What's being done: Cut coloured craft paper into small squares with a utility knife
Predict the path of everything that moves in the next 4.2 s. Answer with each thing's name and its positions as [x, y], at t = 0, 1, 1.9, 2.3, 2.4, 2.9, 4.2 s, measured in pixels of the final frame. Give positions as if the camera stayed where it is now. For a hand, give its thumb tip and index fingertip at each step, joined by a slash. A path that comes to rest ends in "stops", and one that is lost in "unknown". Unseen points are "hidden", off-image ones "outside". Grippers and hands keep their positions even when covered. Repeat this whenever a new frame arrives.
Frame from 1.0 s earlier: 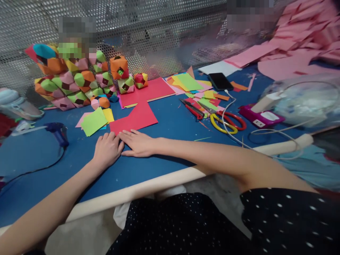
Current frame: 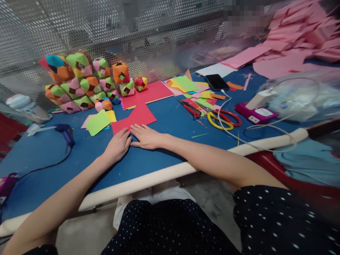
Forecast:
red and black utility knife: [191, 109] [191, 109] [191, 109] [191, 109] [191, 109] hidden [170, 117]
left hand: [131, 137]/[130, 133] [128, 137]/[124, 138] [119, 136]/[118, 140] [118, 133]/[117, 138] [119, 131]/[118, 135] [130, 121]/[129, 119] [126, 119]/[130, 115]
right hand: [130, 144]/[129, 130] [152, 127]/[156, 127] [154, 120]/[152, 120] [153, 119]/[152, 120] [153, 119]/[152, 120] [168, 107]/[168, 106] [174, 118]/[170, 115]

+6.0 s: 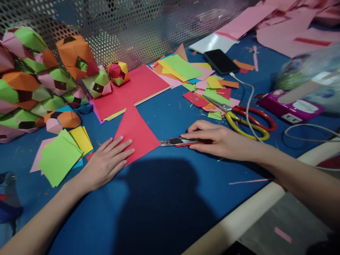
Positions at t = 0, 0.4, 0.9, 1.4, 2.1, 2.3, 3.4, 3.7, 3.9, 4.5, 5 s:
red paper sheet: [135, 136] [135, 136] [135, 137] [135, 137] [134, 138] [135, 137] [134, 140] [134, 141] [135, 141] [133, 144] [133, 144]
red and black utility knife: [182, 142] [183, 146] [182, 149] [181, 151] [173, 156] [171, 158] [155, 167] [152, 170] [151, 171] [148, 173] [144, 175]
left hand: [124, 163]/[135, 151] [125, 163]/[135, 151] [125, 163]/[134, 151] [126, 164]/[135, 151] [126, 164]/[135, 151] [126, 164]/[134, 151] [126, 165]/[135, 152] [126, 164]/[136, 152] [126, 164]/[136, 153] [119, 161]/[129, 158] [118, 163]/[130, 156]
right hand: [192, 147]/[179, 139] [195, 153]/[180, 144] [193, 156]/[179, 145] [194, 158]/[178, 146] [188, 161]/[173, 150] [185, 164]/[170, 153] [170, 172]/[154, 163] [166, 174]/[151, 166] [165, 176]/[150, 168] [163, 178]/[150, 168] [159, 180]/[147, 171]

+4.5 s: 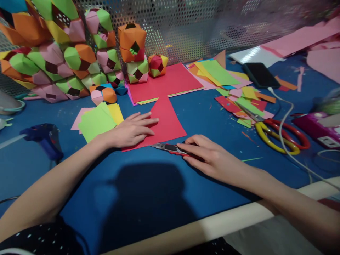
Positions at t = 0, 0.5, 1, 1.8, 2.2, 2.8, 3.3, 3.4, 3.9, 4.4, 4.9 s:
red paper sheet: [162, 125] [160, 125] [161, 126] [160, 126] [161, 126] [160, 123] [161, 123] [160, 122] [161, 115] [167, 120] [163, 123]
red paper offcut strip: hidden hidden hidden hidden hidden hidden hidden hidden [171, 149] [219, 78] [227, 89]
red and black utility knife: [175, 149] [170, 150] [166, 152] [152, 155] [149, 156] [156, 148] [208, 103] [208, 102] [248, 117] stops
left hand: [147, 135]/[154, 136] [143, 138]/[154, 136] [143, 139]/[154, 136] [144, 139]/[154, 135] [144, 140]/[155, 136] [144, 140]/[154, 135] [150, 139]/[150, 123] [150, 140]/[149, 123] [147, 131]/[157, 123] [158, 141]/[156, 128] [151, 132]/[150, 131]
right hand: [187, 156]/[175, 147] [183, 157]/[172, 149] [177, 159]/[166, 150] [165, 162]/[154, 155] [160, 162]/[150, 155] [169, 152]/[157, 144] [208, 107]/[207, 104] [209, 108]/[206, 106] [181, 124]/[175, 105] [225, 81]/[228, 76] [230, 78]/[233, 72]

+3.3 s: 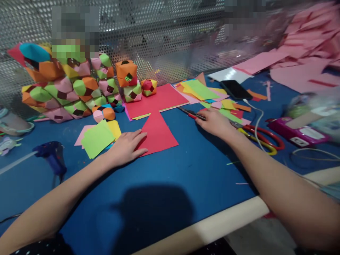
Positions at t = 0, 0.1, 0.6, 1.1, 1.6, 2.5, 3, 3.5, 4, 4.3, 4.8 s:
red paper sheet: [155, 135] [155, 134] [154, 128] [160, 132] [157, 135] [160, 136] [162, 141] [160, 148] [158, 148] [160, 148] [163, 146]
red paper offcut strip: hidden hidden [163, 157] [199, 96] [208, 104] [209, 112] stops
red and black utility knife: [194, 115] [194, 115] [221, 126] stops
left hand: [147, 149]/[146, 135] [147, 150]/[146, 136] [143, 142]/[152, 135] [154, 151]/[151, 140] [147, 143]/[146, 143] [129, 136]/[127, 140] [140, 140]/[132, 136] [133, 131]/[127, 129] [126, 128]/[125, 130] [124, 129]/[122, 126] [173, 172]/[169, 164]
right hand: [196, 119]/[195, 116] [197, 120]/[194, 118] [171, 135]/[165, 120] [205, 98]/[208, 93] [208, 95]/[210, 90] [182, 131]/[175, 113] [176, 117]/[178, 118] [175, 116]/[176, 113] [170, 130]/[169, 124] [171, 131]/[170, 125] [173, 130]/[171, 124]

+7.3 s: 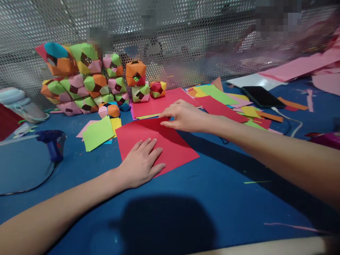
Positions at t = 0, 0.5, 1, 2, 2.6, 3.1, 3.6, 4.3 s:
red paper sheet: [157, 142] [154, 150] [161, 153] stops
left hand: [164, 165]/[160, 150] [145, 176]/[161, 177] [134, 176]/[136, 166] [134, 175]/[137, 168] [129, 175]/[134, 168] [130, 173]/[135, 167] [132, 173]/[135, 167] [129, 174]/[135, 168]
right hand: [163, 122]/[160, 121] [187, 154]/[180, 154] [193, 155]/[184, 156] [204, 161]/[202, 168] [205, 159]/[194, 160] [208, 157]/[196, 162] stops

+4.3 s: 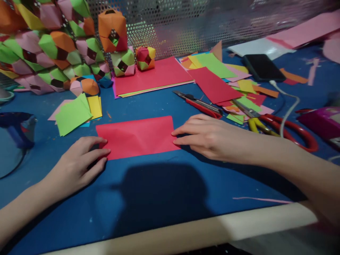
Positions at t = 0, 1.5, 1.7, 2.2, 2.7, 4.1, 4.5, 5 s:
red paper sheet: [138, 137] [139, 143] [138, 141] [138, 141] [140, 142] [127, 153] [125, 151] [125, 150]
left hand: [104, 160]/[111, 154] [127, 184]/[125, 162] [135, 186]/[123, 168] [167, 196]/[140, 170] [170, 200]/[150, 160] [174, 199]/[158, 166] [171, 199]/[155, 165] [169, 198]/[153, 163]
right hand: [187, 142]/[175, 146] [183, 148]/[172, 148] [181, 148]/[168, 148] [180, 150]/[169, 148] [182, 154]/[170, 151] [104, 154]/[94, 147] [122, 155]/[101, 148] [116, 156]/[102, 139]

